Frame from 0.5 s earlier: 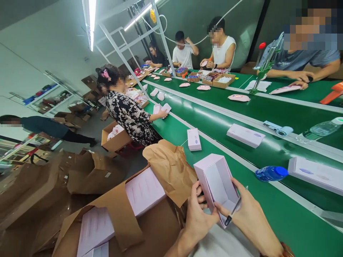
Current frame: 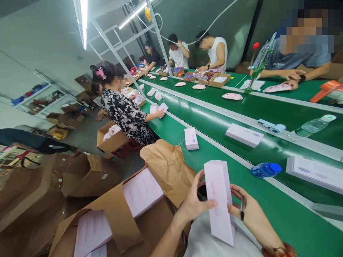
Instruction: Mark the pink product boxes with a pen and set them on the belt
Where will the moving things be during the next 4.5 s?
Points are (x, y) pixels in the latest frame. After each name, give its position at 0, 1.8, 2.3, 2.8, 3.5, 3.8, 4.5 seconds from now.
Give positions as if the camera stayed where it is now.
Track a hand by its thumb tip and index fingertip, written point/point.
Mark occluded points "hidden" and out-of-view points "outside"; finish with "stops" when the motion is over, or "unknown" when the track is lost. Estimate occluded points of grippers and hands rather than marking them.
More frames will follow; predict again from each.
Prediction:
pink product box: (219, 200) (216, 201) (224, 218) (226, 216) (226, 215) (226, 215) (227, 199)
clear pen with black cap: (242, 208) (285, 249) outside outside outside outside (298, 243)
left hand: (221, 208)/(210, 178) (192, 172)/(212, 170) (197, 194)/(216, 192) (201, 192)/(221, 193) (201, 193)/(218, 193) (202, 193)/(218, 196) (200, 181)/(217, 180)
right hand: (221, 202)/(223, 186) (242, 240)/(235, 206) (329, 246)/(263, 228) (257, 218)/(279, 250) (254, 217)/(275, 249) (253, 216)/(274, 247) (260, 212)/(248, 196)

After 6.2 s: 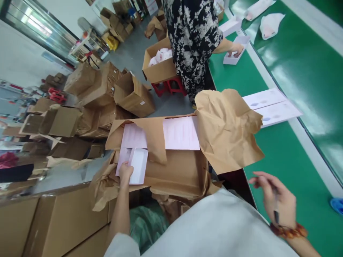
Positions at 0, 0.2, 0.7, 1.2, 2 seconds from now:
pink product box: (138, 166) (170, 168) outside hidden hidden
clear pen with black cap: (276, 205) (238, 205) outside outside outside
left hand: (135, 168)/(130, 160) (165, 175)/(159, 162) (244, 209)/(240, 182) (266, 212)/(257, 174) (291, 221)/(275, 179)
right hand: (257, 173)/(251, 174) (216, 180)/(211, 166) (292, 203)/(270, 191) outside/(305, 198) outside/(326, 207)

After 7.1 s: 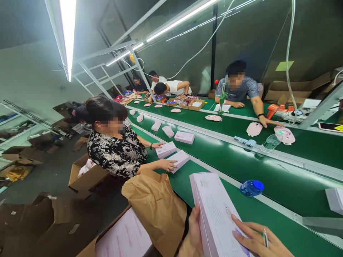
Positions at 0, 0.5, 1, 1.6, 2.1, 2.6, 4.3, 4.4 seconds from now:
pink product box: (217, 216) outside outside outside outside outside (169, 164) (169, 164)
clear pen with black cap: hidden outside outside outside outside outside hidden (200, 230)
left hand: (196, 202)/(221, 202) outside/(223, 228) outside/(223, 230) outside/(223, 234) outside/(225, 236) outside/(224, 237) outside outside

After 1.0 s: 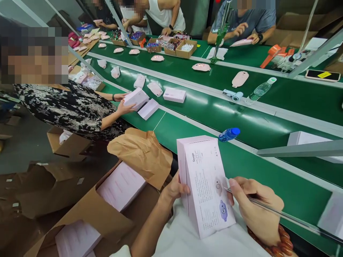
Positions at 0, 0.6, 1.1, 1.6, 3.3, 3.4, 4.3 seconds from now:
pink product box: (205, 186) (205, 186) (205, 185) (205, 184) (154, 122) stops
pink product box: hidden (94, 256) (94, 256) (94, 256) outside outside (146, 210)
clear pen with black cap: (281, 214) (281, 215) (282, 215) (293, 203) hidden (181, 169) (211, 183)
left hand: (191, 194)/(199, 166) (191, 194)/(200, 169) (192, 193)/(201, 170) (191, 191)/(200, 170) outside outside (167, 218)/(163, 184)
right hand: (228, 181)/(247, 207) (229, 180)/(248, 207) (229, 178)/(245, 206) (277, 175)/(247, 171) unknown

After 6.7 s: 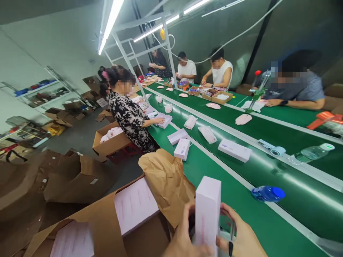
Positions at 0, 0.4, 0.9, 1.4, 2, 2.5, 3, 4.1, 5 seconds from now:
pink product box: (207, 214) (206, 216) (219, 240) outside outside outside outside (196, 150) (196, 150)
pink product box: (146, 200) (146, 200) (146, 200) (146, 200) (146, 200) (146, 200) (146, 200) (148, 196) (158, 205)
clear pen with black cap: (232, 238) (241, 241) (246, 245) outside outside outside hidden (209, 173) (209, 218)
left hand: (214, 255)/(202, 203) (199, 234)/(197, 197) (206, 231)/(215, 218) outside/(213, 239) outside/(216, 250) outside/(213, 252) outside/(215, 243) (161, 205)/(155, 193) (161, 219)/(142, 206)
right hand: (216, 234)/(213, 203) (220, 234)/(218, 198) (218, 228)/(226, 204) outside outside outside unknown

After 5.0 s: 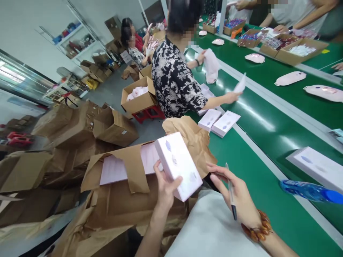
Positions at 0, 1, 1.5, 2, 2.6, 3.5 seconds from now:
pink product box: (178, 166) (220, 197) (215, 184) (219, 184) (216, 191) (224, 203)
clear pen with black cap: (231, 192) (252, 215) (252, 213) (249, 211) (244, 207) (274, 234)
left hand: (180, 177)/(162, 162) (203, 219)/(202, 175) (216, 215)/(203, 170) (228, 227)/(210, 175) (214, 210)/(210, 170) (200, 188)/(216, 185)
right hand: (212, 176)/(209, 171) (233, 192)/(228, 181) (223, 192)/(228, 176) (224, 201)/(231, 182) (221, 204)/(227, 179) (251, 196)/(241, 185)

